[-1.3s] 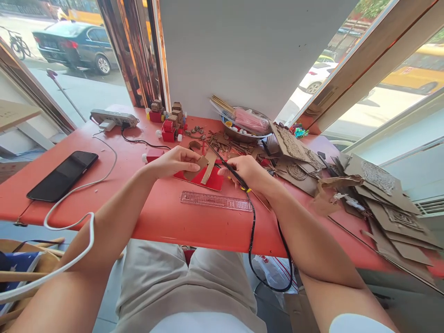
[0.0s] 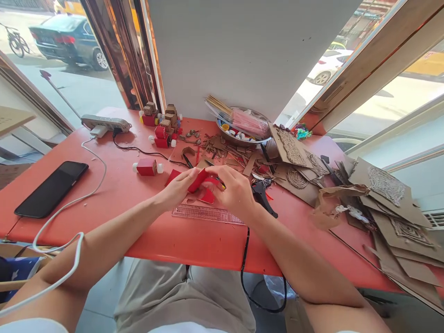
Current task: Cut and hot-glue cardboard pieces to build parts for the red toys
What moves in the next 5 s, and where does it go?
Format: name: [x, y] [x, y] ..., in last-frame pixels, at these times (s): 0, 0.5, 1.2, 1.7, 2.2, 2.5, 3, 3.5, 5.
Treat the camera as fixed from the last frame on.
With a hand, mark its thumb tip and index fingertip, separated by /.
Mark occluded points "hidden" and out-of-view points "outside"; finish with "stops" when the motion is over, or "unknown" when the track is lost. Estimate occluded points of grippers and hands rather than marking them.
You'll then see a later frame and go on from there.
small red and brown cardboard piece: [198, 180] [198, 186] [181, 184] [160, 183] [160, 188] stops
small red and brown cardboard piece: hidden [204, 177] [215, 175] [212, 179] [212, 166] [210, 168] [210, 170] [208, 169] [209, 173]
left hand: [207, 165]/[202, 185] [203, 163]/[201, 182] [176, 188]/[175, 187] [159, 185]/[159, 188] [215, 166]/[206, 165] [212, 171]/[207, 170] [210, 173]/[205, 173] [210, 171]/[204, 172] [213, 173]/[204, 174]
right hand: [202, 179]/[199, 174] [197, 186]/[204, 188] [216, 167]/[222, 169] [211, 176]/[211, 165] [205, 168]/[211, 163] [206, 171]/[210, 168] [207, 175]/[209, 175] stops

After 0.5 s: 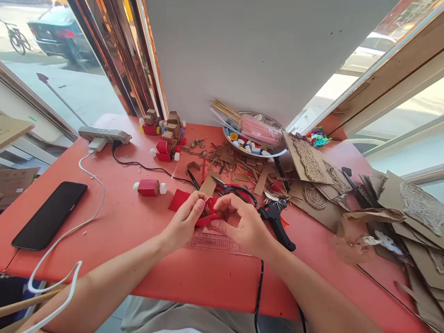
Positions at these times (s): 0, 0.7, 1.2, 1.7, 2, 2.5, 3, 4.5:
small red and brown cardboard piece: [205, 219] [186, 204] [163, 206] [163, 210] stops
small red and brown cardboard piece: [212, 205] [223, 203] [220, 208] [220, 192] [218, 191] [217, 194] [216, 193] [217, 197]
left hand: [211, 196]/[207, 207] [181, 207]/[179, 208] [162, 207]/[162, 209] [224, 195]/[213, 189] [220, 198]/[214, 193] [218, 199]/[212, 196] [218, 197]/[210, 195] [221, 200]/[211, 198]
right hand: [203, 219]/[212, 216] [225, 197]/[232, 194] [219, 207]/[219, 190] [213, 194]/[218, 185] [213, 197]/[217, 190] [214, 201]/[217, 198] [214, 200]/[215, 195] [215, 198]/[218, 199]

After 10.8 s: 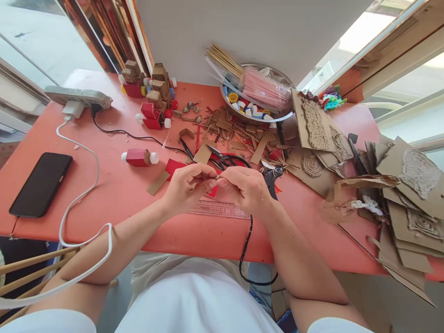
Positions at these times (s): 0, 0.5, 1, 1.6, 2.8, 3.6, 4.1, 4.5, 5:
small red and brown cardboard piece: [158, 182] hidden hidden [211, 181] [215, 169] stops
small red and brown cardboard piece: [216, 179] [193, 179] [166, 178] hidden hidden hidden hidden hidden hidden
left hand: [227, 181]/[212, 185] [195, 188]/[182, 193] [163, 183]/[150, 185] [220, 178]/[213, 180] [214, 175]/[209, 171] [213, 175]/[208, 172] [219, 173]/[206, 170] [217, 173]/[206, 171] [218, 163]/[209, 177]
right hand: [219, 180]/[226, 193] [211, 179]/[233, 194] [228, 162]/[223, 179] [211, 165]/[214, 170] [212, 174]/[213, 171] [212, 175]/[214, 172] [213, 171]/[214, 165] [208, 173]/[211, 169] [209, 172]/[208, 175]

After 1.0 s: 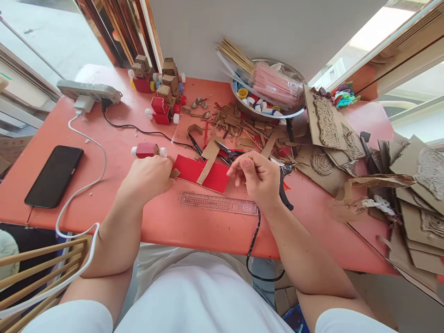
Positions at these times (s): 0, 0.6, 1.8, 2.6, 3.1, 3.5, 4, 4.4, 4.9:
small red and brown cardboard piece: hidden [226, 175] [229, 163] stops
left hand: [171, 178]/[159, 179] [233, 172]/[223, 175] [225, 171]/[219, 167] [224, 170]/[218, 167] [230, 168]/[215, 166] [227, 168]/[215, 166] [232, 157]/[219, 173] [236, 168]/[218, 168] [236, 172]/[220, 170]
right hand: [242, 156]/[234, 174] [222, 160]/[224, 165] [223, 169]/[223, 167] [222, 170]/[224, 168] [223, 166]/[224, 161] [219, 168]/[221, 165] [219, 167]/[218, 170] [221, 167]/[217, 160] [217, 164]/[222, 166]

